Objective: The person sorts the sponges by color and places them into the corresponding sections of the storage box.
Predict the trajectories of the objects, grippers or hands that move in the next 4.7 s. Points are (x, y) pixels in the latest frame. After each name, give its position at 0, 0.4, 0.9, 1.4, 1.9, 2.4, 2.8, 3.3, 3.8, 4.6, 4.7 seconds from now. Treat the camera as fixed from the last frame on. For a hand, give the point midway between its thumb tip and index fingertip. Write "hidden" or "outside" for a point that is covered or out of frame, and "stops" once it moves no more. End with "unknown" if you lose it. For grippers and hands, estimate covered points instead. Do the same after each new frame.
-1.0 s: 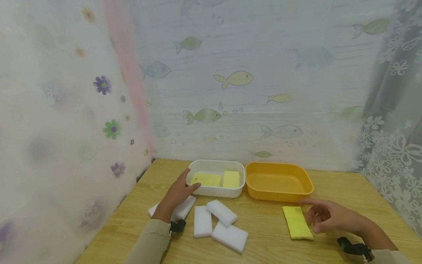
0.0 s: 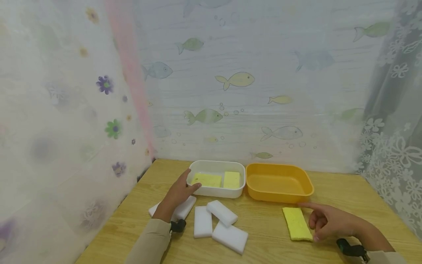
yellow sponge: (297, 224) (297, 224) (297, 224) (296, 224) (296, 223) (295, 224) (294, 223) (292, 222) (288, 219) (271, 199) (267, 195)
right hand: (304, 218) (305, 219) (303, 221) (302, 221) (303, 220) (302, 221) (301, 218) (299, 217) (295, 214) (276, 196) (273, 194)

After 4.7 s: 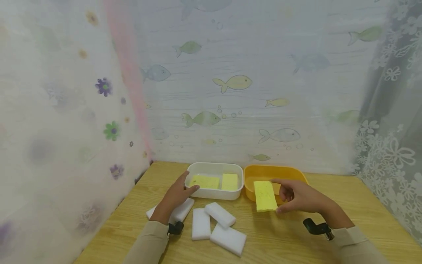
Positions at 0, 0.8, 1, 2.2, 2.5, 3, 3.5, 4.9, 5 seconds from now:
yellow sponge: (265, 196) (245, 181) (240, 178) (228, 177) (228, 178) (229, 179) (233, 181) stops
right hand: (270, 195) (249, 183) (244, 179) (233, 176) (232, 178) (232, 178) (237, 177) (292, 183) (292, 183)

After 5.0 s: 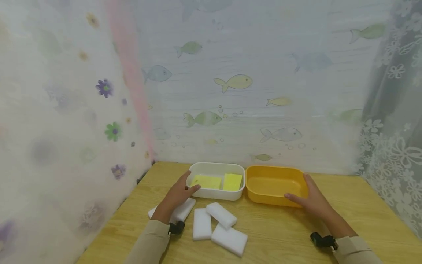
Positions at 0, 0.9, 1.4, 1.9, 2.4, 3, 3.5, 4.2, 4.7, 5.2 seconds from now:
white sponge: (222, 215) (222, 215) (222, 214) (222, 216) (227, 210) (242, 189) (251, 179) (264, 176) (266, 177) (269, 178)
left hand: (193, 178) (212, 192) (216, 209) (217, 209) (222, 203) (236, 186) (246, 177) (259, 174) stops

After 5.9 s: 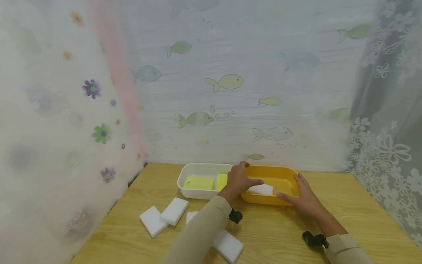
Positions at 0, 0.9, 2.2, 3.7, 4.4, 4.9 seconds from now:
left hand: (254, 173) (230, 185) (213, 232) stops

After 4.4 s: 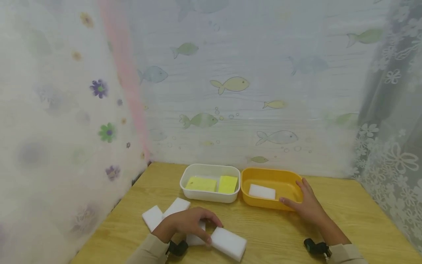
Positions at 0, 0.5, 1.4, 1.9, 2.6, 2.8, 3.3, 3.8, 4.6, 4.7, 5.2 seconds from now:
white sponge: (229, 243) (228, 243) (229, 241) (238, 223) (251, 192) (256, 190) (261, 183) (262, 183) (264, 187) stops
left hand: (215, 234) (214, 233) (216, 231) (224, 216) (239, 191) (243, 186) (249, 182) (250, 181) (253, 186) (253, 187) (251, 191)

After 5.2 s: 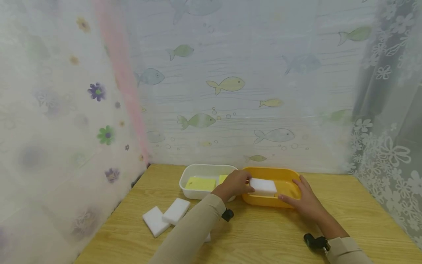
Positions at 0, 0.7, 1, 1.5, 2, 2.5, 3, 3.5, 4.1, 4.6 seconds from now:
white sponge: (208, 237) (208, 237) (208, 237) (208, 237) (208, 237) (208, 237) (208, 237) (197, 227) (204, 225) (206, 226)
left hand: (250, 189) (252, 183) (247, 182) (230, 183) (215, 190) (205, 196) (203, 207) (202, 211) (203, 211) (204, 215)

